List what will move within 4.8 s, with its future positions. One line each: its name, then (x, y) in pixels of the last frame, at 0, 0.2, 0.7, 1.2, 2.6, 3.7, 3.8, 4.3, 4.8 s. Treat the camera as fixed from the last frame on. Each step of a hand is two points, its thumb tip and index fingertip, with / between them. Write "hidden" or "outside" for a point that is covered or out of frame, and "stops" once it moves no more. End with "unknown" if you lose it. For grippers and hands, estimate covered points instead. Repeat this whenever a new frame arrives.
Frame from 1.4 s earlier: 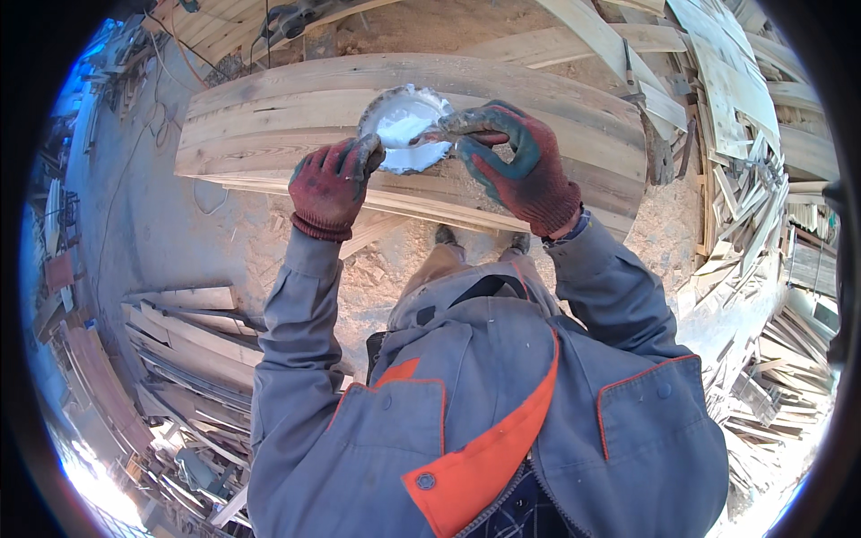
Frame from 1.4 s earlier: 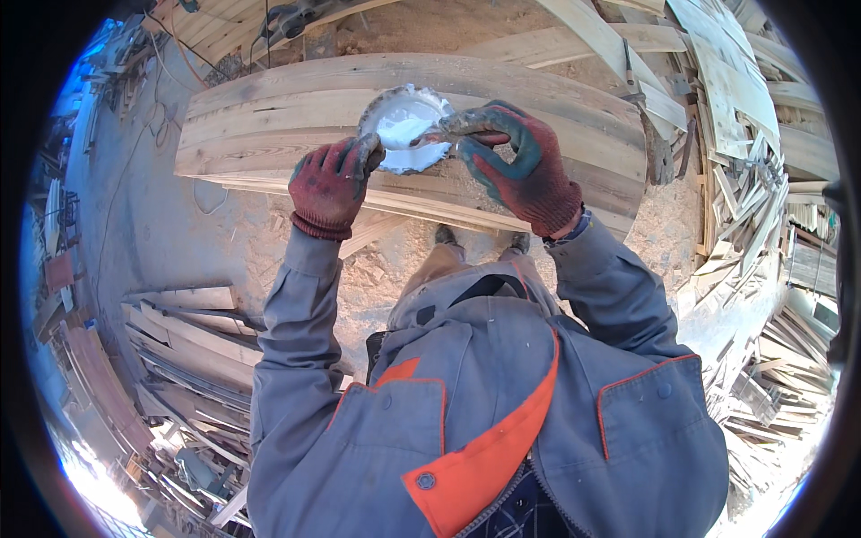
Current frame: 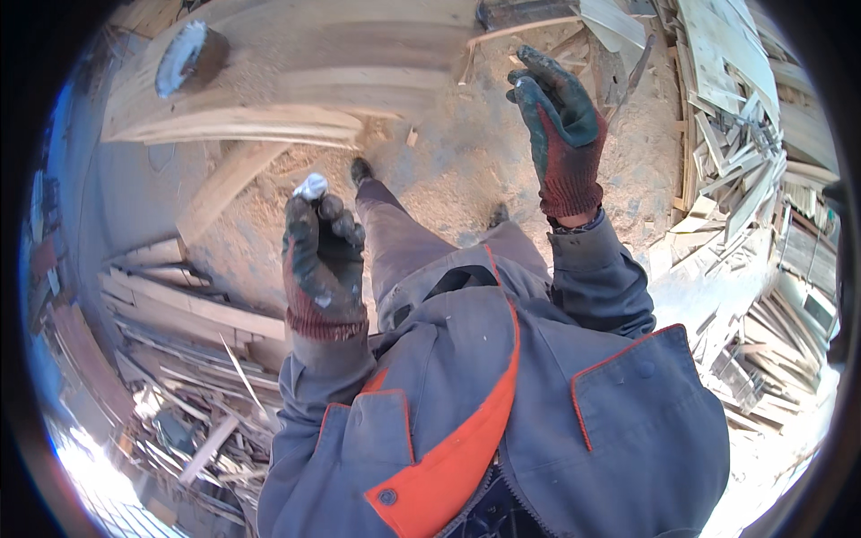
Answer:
small glue-coated wooden wedge: (312, 187) (387, 183) (389, 117) (375, 104) (395, 138) (364, 94) (364, 88) (389, 92) (387, 95)
thin wooden glue stick: (517, 59) hidden hidden hidden hidden hidden (418, 121) hidden hidden
left hand: (289, 212)/(310, 189) (374, 197)/(382, 181) (383, 118)/(390, 119) (364, 111)/(375, 109) (391, 124)/(393, 109) (359, 104)/(351, 54) (360, 101)/(358, 49) (385, 114)/(384, 54) (378, 110)/(373, 52)
right hand: (525, 91)/(529, 60) (590, 161)/(588, 133) (620, 210)/(622, 184) (633, 208)/(634, 184) (414, 138)/(406, 117) (401, 158)/(405, 145) (401, 150)/(406, 137) (376, 119)/(380, 112) (383, 107)/(375, 114)

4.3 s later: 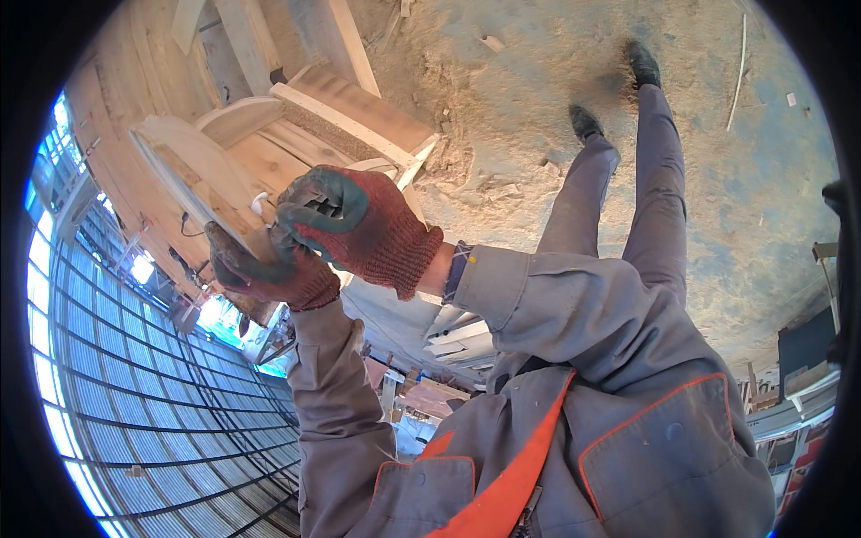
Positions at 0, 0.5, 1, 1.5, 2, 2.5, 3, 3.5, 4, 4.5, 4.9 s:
right hand: (297, 226)/(295, 212) (282, 218)/(296, 221) (295, 215)/(299, 212) (294, 244)/(280, 214) (286, 251)/(284, 211) (281, 255)/(287, 222) (298, 251)/(285, 220) (310, 241)/(300, 215) (286, 241)/(285, 221) (284, 221)/(282, 200) (284, 231)/(282, 203)

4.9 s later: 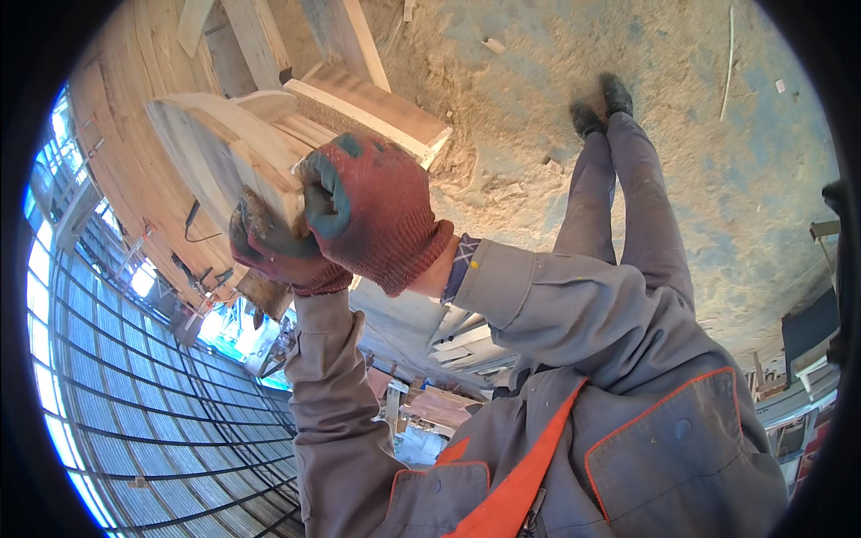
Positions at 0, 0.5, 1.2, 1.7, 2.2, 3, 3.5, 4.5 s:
small glue-coated wooden wedge: (299, 169) (304, 173) (296, 176) (297, 176) (299, 178) (297, 178) (285, 191) (292, 179)
left hand: (320, 199)/(248, 202) (319, 202)/(246, 210) (312, 195)/(245, 204) (307, 192)/(246, 204) (327, 192)/(246, 201) (303, 187)/(252, 197) (309, 197)/(242, 207) (314, 194)/(247, 209)
right hand: (316, 203)/(314, 175) (313, 203)/(306, 126) (310, 219)/(315, 187) (311, 235)/(309, 193) (332, 217)/(329, 188) (320, 218)/(318, 183) (345, 195)/(338, 176) (306, 209)/(315, 181)

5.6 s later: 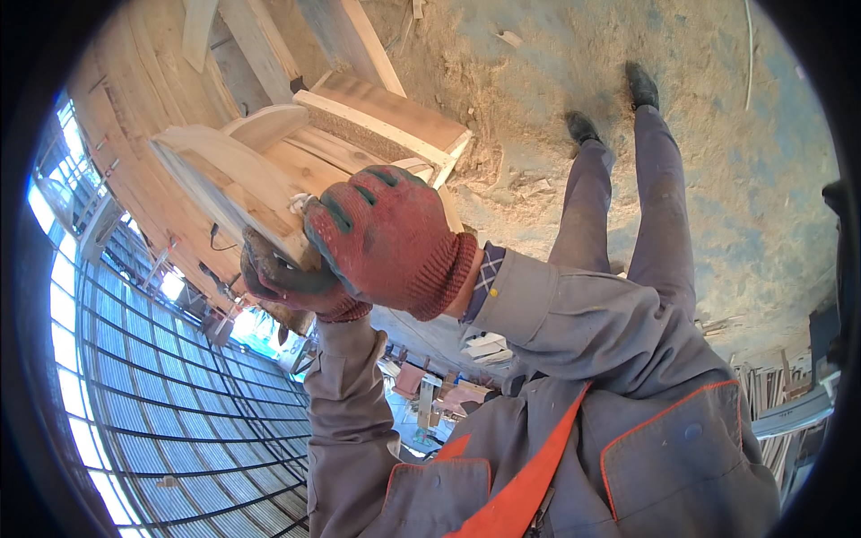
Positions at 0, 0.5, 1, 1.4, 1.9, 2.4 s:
small glue-coated wooden wedge: (301, 206) (281, 245) (265, 270) (297, 223) (306, 209) (307, 195)
thin wooden glue stick: hidden (391, 177) (346, 197) (306, 217) hidden hidden
left hand: (331, 221)/(258, 236) (306, 268)/(246, 260) (272, 284)/(234, 287) (309, 242)/(255, 245) (326, 221)/(259, 233) (313, 216)/(263, 231)
right hand: (333, 250)/(318, 214) (413, 199)/(407, 183) (390, 208)/(382, 188) (336, 235)/(331, 223) (339, 214)/(346, 216) (420, 184)/(424, 187)

